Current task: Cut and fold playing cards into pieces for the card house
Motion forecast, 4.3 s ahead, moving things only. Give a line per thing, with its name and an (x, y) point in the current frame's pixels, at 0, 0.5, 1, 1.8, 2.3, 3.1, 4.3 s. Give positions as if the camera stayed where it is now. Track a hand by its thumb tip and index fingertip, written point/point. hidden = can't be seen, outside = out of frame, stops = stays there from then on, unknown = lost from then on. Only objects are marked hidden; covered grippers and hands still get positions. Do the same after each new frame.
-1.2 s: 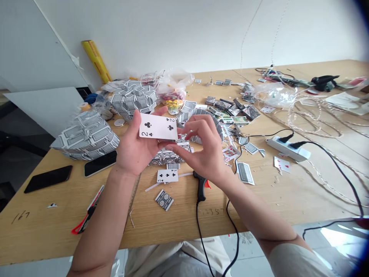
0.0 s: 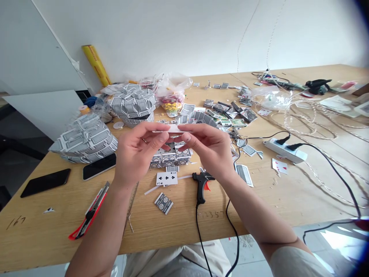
left hand: (172, 132)/(171, 129) (174, 133)/(173, 135) (175, 131)/(166, 139) (175, 132)/(157, 131) (175, 133)/(153, 130) stops
right hand: (181, 136)/(177, 129) (181, 135)/(179, 135) (182, 131)/(185, 138) (181, 134)/(197, 123) (176, 139)/(177, 146) (181, 135)/(182, 149) (175, 144)/(175, 145)

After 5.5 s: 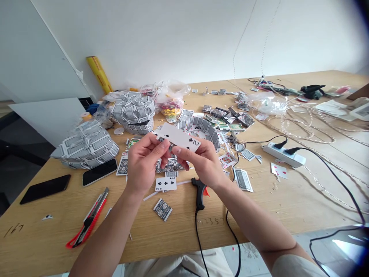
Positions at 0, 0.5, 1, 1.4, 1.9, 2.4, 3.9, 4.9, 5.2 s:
two of clubs playing card: (178, 138) (177, 139) (173, 149) (170, 145) (166, 139) (165, 137) (173, 151) (174, 149) (173, 147)
left hand: (170, 140)/(165, 151) (161, 137)/(163, 150) (167, 143)/(166, 158) (157, 137)/(158, 152) (150, 131)/(150, 144) (156, 136)/(156, 147) (166, 146)/(169, 143) (171, 145)/(173, 149) (167, 140)/(168, 148)
right hand: (172, 149)/(179, 158) (168, 154)/(171, 156) (163, 163)/(166, 160) (162, 163)/(168, 166) (162, 163)/(168, 165) (162, 159)/(173, 134) (181, 146)/(183, 144) (178, 145)/(178, 145) (177, 146)/(183, 147)

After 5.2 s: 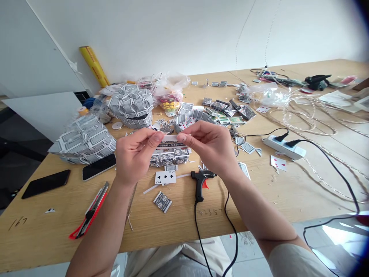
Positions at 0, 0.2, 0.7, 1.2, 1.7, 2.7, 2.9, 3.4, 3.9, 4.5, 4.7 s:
two of clubs playing card: (171, 140) (171, 140) (172, 136) (169, 138) (161, 161) (132, 240) (131, 246) (133, 238) (133, 240) (136, 238) (137, 237)
red utility knife: (90, 211) (90, 211) (90, 211) (90, 211) (90, 211) (90, 211) (94, 212) (88, 207) outside outside outside
left hand: (164, 133)/(166, 141) (163, 132)/(167, 140) (166, 133)/(164, 126) (159, 133)/(163, 127) (106, 165)/(115, 156) (120, 238)/(124, 224) (94, 215)/(90, 205) (80, 213)/(87, 204) outside/(113, 268) outside/(123, 269) outside/(123, 271)
right hand: (174, 138)/(181, 140) (176, 136)/(183, 141) (174, 136)/(177, 132) (175, 139)/(175, 129) (163, 150)/(168, 133) (138, 240)/(131, 238) (142, 251)/(132, 256) (145, 244)/(130, 243) (143, 252)/(128, 253) (152, 252)/(126, 256) (153, 253)/(126, 256)

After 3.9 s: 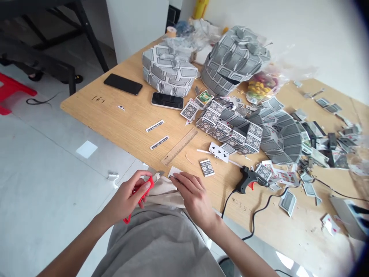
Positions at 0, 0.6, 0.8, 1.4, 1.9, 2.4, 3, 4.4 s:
two of clubs playing card: (176, 174) (179, 175) (180, 175) (180, 175) (176, 173) (173, 172) (172, 170) (166, 169)
left hand: (151, 182)/(152, 178) (158, 185)/(160, 185) (160, 184)/(160, 185) (159, 186)/(158, 190) (157, 186)/(156, 186) (155, 184)/(154, 184) (155, 185)/(154, 187) (157, 186)/(155, 189)
right hand: (181, 187)/(170, 179) (184, 192)/(172, 180) (184, 192)/(173, 180) (179, 193)/(173, 179) (174, 194)/(169, 177) (175, 191)/(166, 175) (171, 192)/(163, 176) (171, 189)/(164, 172)

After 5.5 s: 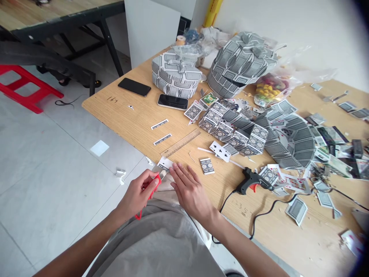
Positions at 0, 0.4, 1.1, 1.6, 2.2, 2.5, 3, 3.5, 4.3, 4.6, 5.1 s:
two of clubs playing card: (167, 164) (167, 164) (163, 162) (163, 162) (162, 162) (162, 162) (165, 163) (166, 164) (166, 164) (166, 165) (172, 171)
red utility knife: (150, 191) (152, 193) (146, 189) (149, 191) (150, 193) (151, 193) (153, 193) (154, 194) (155, 194) (151, 198) (145, 173)
left hand: (160, 179)/(158, 183) (161, 179)/(160, 183) (155, 178)/(155, 180) (158, 180)/(157, 182) (159, 180)/(158, 183) (161, 180)/(160, 183) (164, 181)/(164, 182) (165, 183)/(164, 185) (165, 183)/(164, 186) (163, 186)/(161, 191) (157, 171)/(152, 169)
right hand: (173, 183)/(168, 167) (173, 185)/(169, 167) (171, 183)/(164, 167) (171, 184)/(164, 167) (170, 185)/(164, 168) (182, 179)/(164, 168) (180, 184)/(169, 169) (177, 188)/(171, 169) (177, 189)/(170, 170) (177, 188)/(170, 170) (182, 182)/(175, 177)

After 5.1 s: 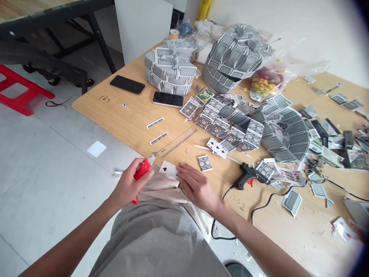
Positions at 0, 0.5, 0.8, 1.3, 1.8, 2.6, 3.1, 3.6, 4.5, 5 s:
two of clubs playing card: (170, 170) (172, 171) (171, 172) (195, 173) (207, 155) (229, 135) (212, 148) (199, 150) (195, 145) (187, 133)
trimmed three of clubs playing card: (217, 148) (217, 148) (217, 148) (217, 148) (216, 146) (258, 133) (219, 143) (204, 150) (189, 147) (180, 140)
red utility knife: (142, 173) (142, 145) (144, 124) (154, 124) stops
left hand: (154, 171)/(149, 169) (149, 146)/(145, 144) (148, 127)/(147, 123) (162, 126)/(160, 120) (206, 153)/(198, 152) (227, 142)/(212, 136) (204, 148)/(203, 146) (197, 151)/(191, 144) (197, 145)/(188, 136) (186, 130)/(187, 122)
right hand: (180, 181)/(173, 176) (194, 162)/(189, 151) (176, 183)/(168, 176) (200, 171)/(195, 168) (228, 156)/(224, 150) (285, 146)/(278, 143) (236, 158)/(233, 149) (215, 156)/(210, 155) (228, 154)/(225, 146) (245, 142)/(245, 130)

